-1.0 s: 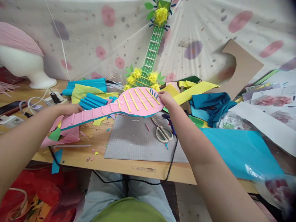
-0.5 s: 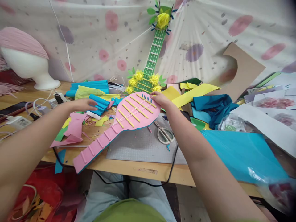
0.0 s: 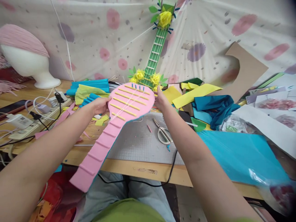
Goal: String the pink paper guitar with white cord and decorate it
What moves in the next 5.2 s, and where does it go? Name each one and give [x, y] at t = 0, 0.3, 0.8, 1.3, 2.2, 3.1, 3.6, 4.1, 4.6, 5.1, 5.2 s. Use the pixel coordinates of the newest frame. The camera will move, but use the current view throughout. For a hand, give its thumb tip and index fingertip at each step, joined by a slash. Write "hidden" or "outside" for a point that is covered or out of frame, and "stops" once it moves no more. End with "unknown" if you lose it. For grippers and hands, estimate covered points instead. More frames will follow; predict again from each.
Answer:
pink paper guitar: [121, 115] [106, 88] [110, 93] [101, 100] [107, 112] [108, 113] [106, 116] stops
white cord: [120, 112] [108, 92] [111, 93] [108, 102] [109, 114] [109, 113] [112, 113] [111, 112] [111, 115] stops
left hand: [112, 97]/[116, 99] [84, 92]/[90, 88] [90, 101]/[95, 95] [82, 108]/[87, 103] unknown

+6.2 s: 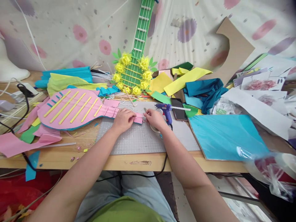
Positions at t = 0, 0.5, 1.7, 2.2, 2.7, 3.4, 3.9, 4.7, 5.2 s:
left hand: [133, 118]/[136, 117] [131, 114]/[135, 109] [137, 109]/[136, 111] [138, 112]/[136, 114] [141, 115]/[138, 115] [141, 114]/[138, 115] [138, 115]/[139, 114] stops
right hand: [145, 114]/[145, 116] [144, 120]/[143, 115] [137, 112]/[138, 106] [140, 111]/[139, 111] [142, 111]/[142, 113] [140, 111]/[140, 114] [139, 111]/[140, 114] [138, 109]/[139, 113] [138, 110]/[138, 112]

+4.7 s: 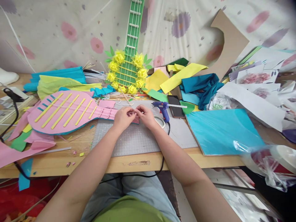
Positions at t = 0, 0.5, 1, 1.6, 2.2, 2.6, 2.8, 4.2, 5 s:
left hand: [134, 114]/[134, 113] [133, 115]/[134, 113] [132, 113]/[131, 113] [130, 113]/[133, 110] [132, 110]/[132, 107] [131, 116]/[133, 112] [132, 115]/[133, 115] [132, 112]/[132, 113] [131, 112]/[131, 110]

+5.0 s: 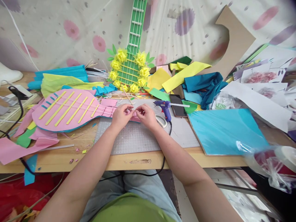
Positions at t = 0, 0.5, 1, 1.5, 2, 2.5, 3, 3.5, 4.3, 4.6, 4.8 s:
left hand: [133, 111]/[133, 109] [132, 111]/[131, 107] [132, 112]/[129, 106] [131, 111]/[130, 107] [132, 111]/[134, 110] [131, 109]/[131, 109] [131, 109]/[132, 111] [132, 110]/[133, 111] [133, 111]/[132, 112] [129, 109]/[130, 107] [117, 106]/[120, 103]

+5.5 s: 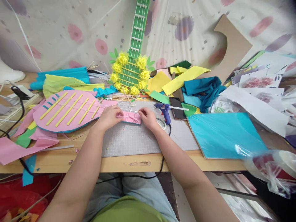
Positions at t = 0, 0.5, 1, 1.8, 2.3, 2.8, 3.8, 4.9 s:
left hand: [124, 118]/[123, 116] [135, 125]/[137, 125] [138, 121]/[129, 116] [138, 121]/[139, 110] [137, 114]/[134, 111] [136, 114]/[137, 113] [135, 113]/[136, 112] [132, 107]/[135, 109]

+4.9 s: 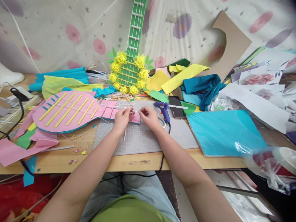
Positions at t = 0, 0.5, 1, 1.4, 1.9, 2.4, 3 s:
left hand: [131, 107]/[134, 109] [130, 108]/[133, 112] [133, 111]/[134, 114] [132, 110]/[132, 116] [128, 114]/[131, 108] [132, 121]/[135, 109] [131, 122]/[136, 110]
right hand: [140, 112]/[140, 114] [138, 114]/[137, 113] [131, 122]/[131, 111] [132, 123]/[135, 114] stops

